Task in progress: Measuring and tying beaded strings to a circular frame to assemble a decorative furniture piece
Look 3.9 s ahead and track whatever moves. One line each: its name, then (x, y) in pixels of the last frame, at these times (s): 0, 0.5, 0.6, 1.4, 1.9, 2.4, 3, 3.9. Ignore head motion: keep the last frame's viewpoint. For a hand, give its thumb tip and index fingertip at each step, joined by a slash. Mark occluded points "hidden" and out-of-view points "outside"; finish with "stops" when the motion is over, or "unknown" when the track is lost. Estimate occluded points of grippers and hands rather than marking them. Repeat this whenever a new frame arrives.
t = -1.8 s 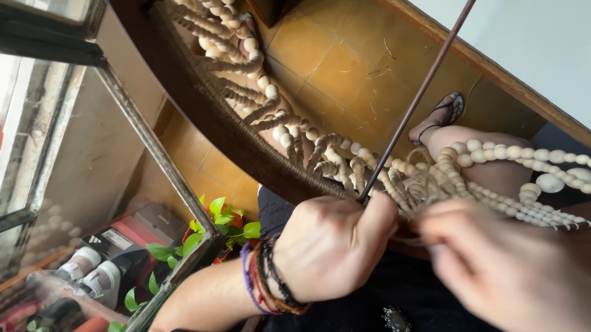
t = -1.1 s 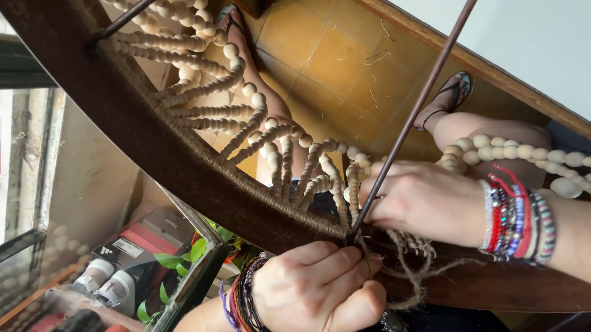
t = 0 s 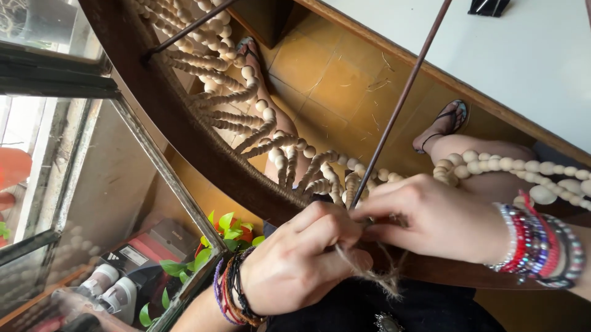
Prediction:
jute twine: (374, 267) (388, 229) (388, 245) (382, 134) (412, 116) (395, 147) (408, 154) (398, 224)
left hand: (360, 266)/(365, 252) (373, 256)/(378, 254) (371, 265)/(380, 256) (361, 260)/(357, 245) (371, 219)/(362, 202) (371, 234)/(350, 236) (372, 217)/(354, 226) (371, 248)/(356, 253)
right hand: (369, 234)/(355, 227) (408, 192)/(385, 191) (395, 218)/(365, 205) (401, 160)/(370, 176) (445, 131)/(427, 155) (508, 136)/(465, 112) (405, 265)/(366, 239) (376, 216)/(357, 216)

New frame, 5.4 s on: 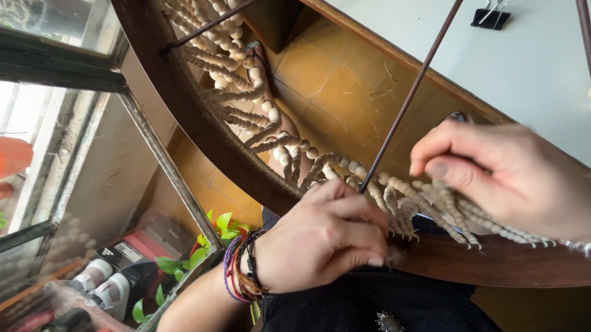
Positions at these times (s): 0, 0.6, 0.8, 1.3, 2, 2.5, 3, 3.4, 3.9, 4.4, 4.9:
jute twine: (397, 254) (409, 197) (414, 195) (428, 152) (392, 223) (446, 147) (384, 218) (387, 223) (393, 197) (406, 250) (408, 238)
large metal needle: hidden hidden hidden hidden hidden (487, 100) (442, 177) (409, 232) hidden hidden hidden
left hand: (384, 258)/(382, 257) (379, 256)/(378, 259) (378, 255)/(377, 254) (368, 238)/(377, 224) (372, 247)/(358, 245) (373, 229)/(369, 205) (372, 231)/(359, 229) (375, 220)/(360, 218) (374, 222)/(361, 226) (372, 249)/(358, 257) (374, 249)/(365, 249)
right hand: (427, 170)/(412, 171) (467, 176)/(459, 174) (474, 161)/(465, 157) (451, 114)/(437, 140) (385, 214)/(379, 216) (456, 111)/(450, 126) (487, 111)/(456, 86) (430, 218)/(433, 218) (414, 269)/(388, 258) (388, 215)/(368, 212) (393, 171)/(389, 178)

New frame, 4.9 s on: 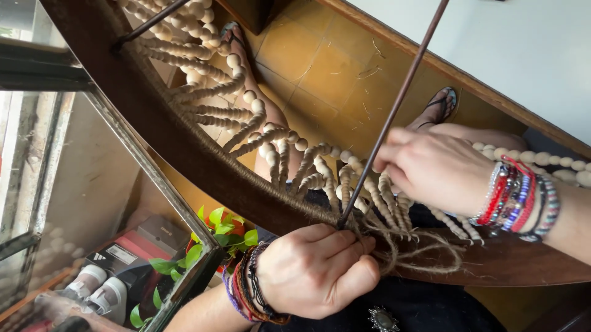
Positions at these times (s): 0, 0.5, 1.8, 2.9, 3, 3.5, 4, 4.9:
jute twine: (411, 251) (416, 252) (410, 226) (402, 258) (399, 273) (390, 182) (377, 160) (489, 139)
large metal needle: hidden hidden hidden hidden hidden hidden (403, 162) (502, 88)
left hand: (374, 266)/(364, 262) (379, 262)/(364, 260) (382, 246)/(378, 241) (379, 277)/(379, 258) (378, 278)/(378, 254) (367, 254)/(373, 239) (369, 265)/(370, 253) (375, 219)/(367, 215)
right hand: (389, 165)/(385, 172) (366, 215)/(365, 216) (424, 173)/(415, 168) (405, 204)/(375, 192) (381, 225)/(372, 223) (411, 196)/(410, 196) (399, 177)/(396, 199) (499, 122)/(491, 146)

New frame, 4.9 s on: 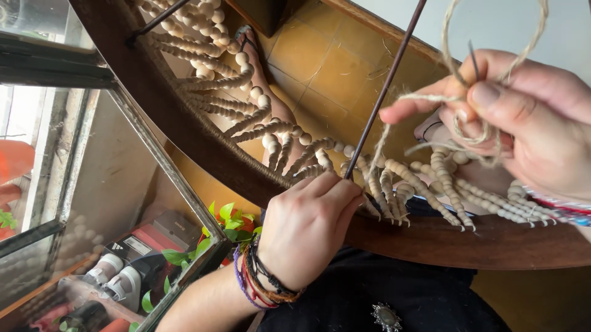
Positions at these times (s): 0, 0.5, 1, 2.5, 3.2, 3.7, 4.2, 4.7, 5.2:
jute twine: (466, 115) (373, 190) (369, 193) (368, 190) (392, 195) (408, 197) (390, 240) (390, 235) (374, 240)
large metal needle: (474, 63) (384, 196) (379, 192) (374, 197) (414, 233) hidden hidden hidden (363, 181)
left hand: (362, 198)/(355, 196) (355, 187)/(345, 192) (356, 187)/(346, 193) (356, 189)/(347, 192) (356, 199)/(343, 203) (358, 201)/(344, 205) (351, 222)/(343, 231) (358, 219)/(352, 225) (365, 221)/(363, 228)
right hand: (472, 97)/(466, 121) (401, 217)/(393, 216) (391, 216)/(382, 218) (389, 215)/(394, 218) (458, 210)/(450, 204) (397, 242)/(377, 238) (384, 186)/(367, 188) (354, 191)/(350, 187) (380, 162)/(388, 165)

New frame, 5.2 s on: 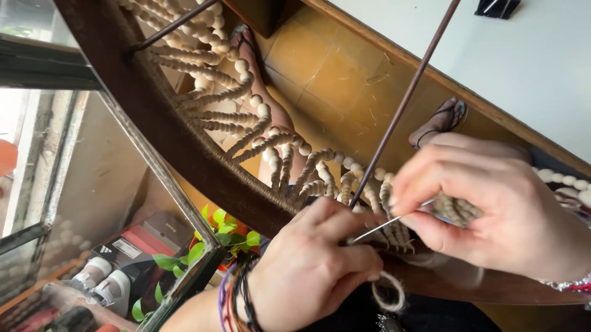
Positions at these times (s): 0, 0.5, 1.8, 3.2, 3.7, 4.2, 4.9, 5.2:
jute twine: (390, 290) (371, 284) (471, 107) (393, 217) (401, 275) (406, 266) (404, 221) (371, 290)
large metal needle: (379, 227) hidden (512, 106) hidden hidden hidden hidden hidden
left hand: (380, 268)/(375, 270) (367, 283)/(373, 269) (372, 241)/(365, 211) (363, 236)/(353, 242) (359, 269)/(348, 275) (365, 261)/(354, 266) (372, 283)/(375, 278) (373, 283)/(385, 238)
right hand: (397, 209)/(405, 212) (400, 226)/(380, 209) (465, 125)/(438, 136) (403, 279)/(372, 249) (448, 214)/(417, 216) (365, 218)/(366, 220) (451, 153)/(430, 155) (380, 222)/(381, 228)

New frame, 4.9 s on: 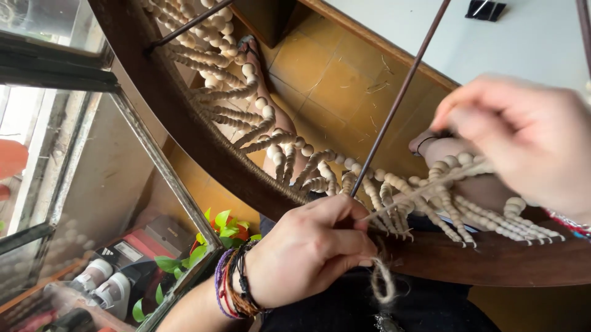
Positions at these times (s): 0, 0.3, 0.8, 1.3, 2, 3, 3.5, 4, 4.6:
jute twine: (402, 203) (371, 273) (384, 213) (434, 122) (395, 196) (390, 180) (383, 221) (395, 237) (393, 240)
left hand: (372, 258)/(375, 258) (373, 260)/(384, 216) (367, 249)/(364, 240) (363, 246)/(360, 241) (378, 196)/(359, 201) (364, 228)/(352, 229) (372, 230)/(354, 241) (371, 244)/(360, 248) (371, 243)/(365, 244)
right hand: (445, 141)/(426, 144) (380, 213)/(380, 218) (406, 208)/(399, 212) (461, 112)/(433, 120) (463, 185)/(445, 195) (415, 275)/(387, 254) (419, 258)/(401, 246) (371, 208)/(356, 209) (359, 206)/(353, 199)

